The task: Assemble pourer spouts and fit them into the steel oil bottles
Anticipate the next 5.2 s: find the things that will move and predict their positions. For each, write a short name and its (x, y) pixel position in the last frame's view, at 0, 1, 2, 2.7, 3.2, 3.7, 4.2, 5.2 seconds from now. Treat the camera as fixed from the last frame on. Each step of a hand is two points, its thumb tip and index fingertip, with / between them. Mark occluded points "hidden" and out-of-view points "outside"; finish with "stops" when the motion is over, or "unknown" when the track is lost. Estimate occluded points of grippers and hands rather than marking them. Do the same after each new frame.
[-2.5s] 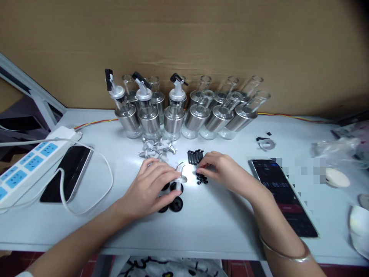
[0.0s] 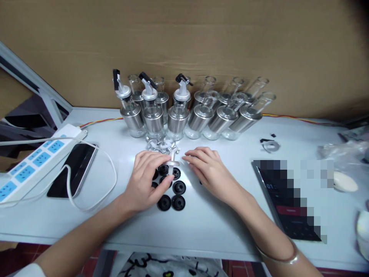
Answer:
silver pourer spout body: (173, 162) (159, 154) (166, 159) (180, 171) (182, 169) (182, 170) (184, 172) (186, 174)
small black spout tip cap: hidden hidden hidden hidden (190, 156) (190, 157) (190, 161) (194, 164)
left hand: (169, 173)/(172, 160) (158, 160)/(157, 148) (167, 168)/(167, 155) (177, 182)/(181, 172) (177, 181)/(182, 168) (177, 180)/(183, 169) (179, 181)/(183, 170) (179, 184)/(185, 173)
right hand: (190, 165)/(182, 159) (182, 164)/(175, 164) (181, 167)/(178, 171) (184, 166)/(184, 171) (191, 160)/(195, 154) (192, 160)/(198, 158) (191, 163)/(197, 155) (193, 162)/(183, 162)

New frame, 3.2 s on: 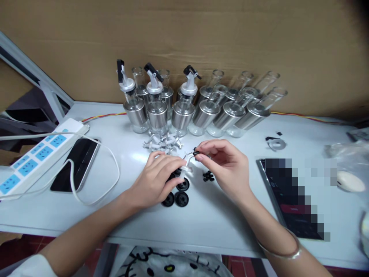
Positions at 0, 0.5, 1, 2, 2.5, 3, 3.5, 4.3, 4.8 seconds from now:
silver pourer spout body: (187, 165) (188, 167) (189, 169) (191, 170) (204, 156) (200, 160) (194, 176) (193, 185) (192, 189)
small black spout tip cap: (195, 152) (196, 153) (196, 157) (200, 160) hidden hidden hidden hidden hidden
black ribbed rubber stopper: (168, 166) (168, 166) (168, 166) (168, 166) (168, 166) (168, 166) (170, 166) (166, 152) (174, 157)
left hand: (182, 177)/(188, 164) (182, 176)/(188, 165) (183, 177)/(188, 166) (184, 180)/(190, 170) (164, 165)/(174, 159) (166, 164)/(170, 163) (168, 164)/(171, 167) (164, 153)/(164, 151) (168, 159)/(167, 159)
right hand: (196, 156)/(201, 151) (198, 156)/(205, 155) (197, 159)/(204, 152) (200, 158)/(189, 158) (203, 142)/(198, 146) (199, 146)/(193, 151) (187, 168)/(184, 170) (186, 177)/(182, 179) (183, 181)/(181, 182)

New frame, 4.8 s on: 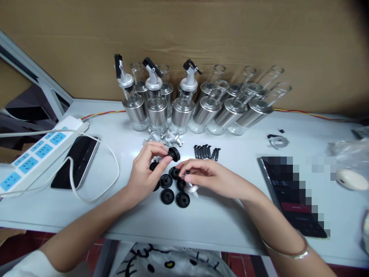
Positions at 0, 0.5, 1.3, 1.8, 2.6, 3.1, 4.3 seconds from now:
silver pourer spout body: (191, 187) (211, 206) (210, 194) (204, 191) (197, 179) (200, 179) (201, 152)
small black spout tip cap: hidden (198, 190) (198, 180) (198, 175) (198, 166) hidden hidden
black ribbed rubber stopper: (174, 155) (179, 161) (180, 165) (175, 160) (177, 158) (182, 162) (184, 166)
left hand: (168, 157)/(167, 157) (172, 160)/(171, 160) (176, 162)/(174, 163) (171, 155)/(168, 157) (174, 158)/(169, 160) (174, 164)/(176, 164) (173, 168)/(173, 173)
right hand: (183, 179)/(181, 180) (195, 202)/(197, 210) (190, 188)/(189, 194) (187, 183)/(188, 190) (189, 172)/(182, 173) (194, 168)/(187, 167) (205, 145)/(202, 139)

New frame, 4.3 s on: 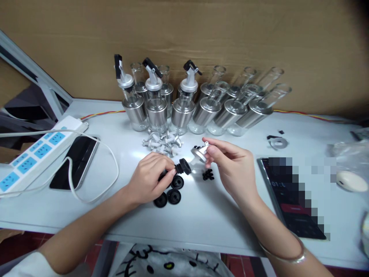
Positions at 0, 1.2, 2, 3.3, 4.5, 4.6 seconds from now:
silver pourer spout body: (201, 153) (184, 155) (182, 156) (181, 159) stops
left hand: (172, 168)/(173, 174) (176, 173)/(174, 176) (176, 176)/(184, 154) (175, 174)/(182, 161) (175, 172)/(176, 165) (175, 173)/(173, 170)
right hand: (205, 146)/(201, 140) (182, 173)/(180, 153) (185, 175)/(179, 157) (184, 175)/(178, 161) stops

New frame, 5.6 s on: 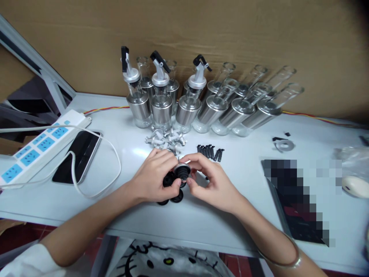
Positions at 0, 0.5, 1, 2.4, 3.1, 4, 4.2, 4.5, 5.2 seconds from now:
silver pourer spout body: (183, 165) (182, 170) (182, 172) (187, 166) (191, 171) (196, 176) stops
small black spout tip cap: hidden hidden hidden (184, 152) (188, 157) (198, 164) (197, 164) (198, 163) hidden
black ribbed rubber stopper: (183, 173) (182, 178) (182, 179) (185, 177) (186, 182) (189, 188) stops
black spout flip lever: (220, 155) (220, 155) (220, 155) (220, 155) (221, 155) (206, 162) (207, 164) (203, 163) (199, 162)
left hand: (179, 177)/(174, 176) (179, 180)/(169, 179) (178, 181)/(170, 182) (188, 181)/(190, 167) (189, 185)/(193, 176) (192, 190)/(196, 184) (193, 189)/(196, 183) (192, 190)/(197, 184) (191, 186)/(192, 179)
right hand: (189, 180)/(181, 165) (187, 186)/(180, 174) (189, 186)/(183, 178) (184, 182)/(193, 177) (224, 152)/(224, 151) (202, 154)/(199, 153) (202, 156)/(200, 154) (198, 160)/(201, 162) (198, 161)/(195, 158)

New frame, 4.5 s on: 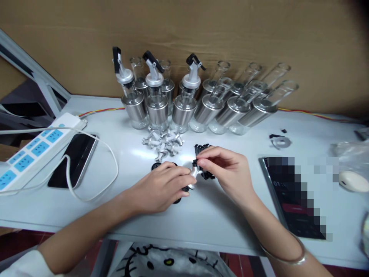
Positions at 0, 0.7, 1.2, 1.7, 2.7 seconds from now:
silver pourer spout body: (193, 175) (192, 175) (189, 171) (183, 165) (182, 161)
black ribbed rubber stopper: (186, 189) (186, 187) (183, 183) (179, 177) (179, 172)
black spout flip lever: (199, 164) (195, 162) (191, 158) (186, 153) (183, 151)
left hand: (189, 191)/(194, 184) (189, 187)/(190, 179) (188, 186)/(189, 175) (185, 182)/(183, 166) (185, 179)/(183, 164)
right hand: (195, 161)/(198, 162) (194, 162)/(192, 159) (192, 167)/(194, 161) (185, 178)/(186, 154) (188, 171)/(186, 173)

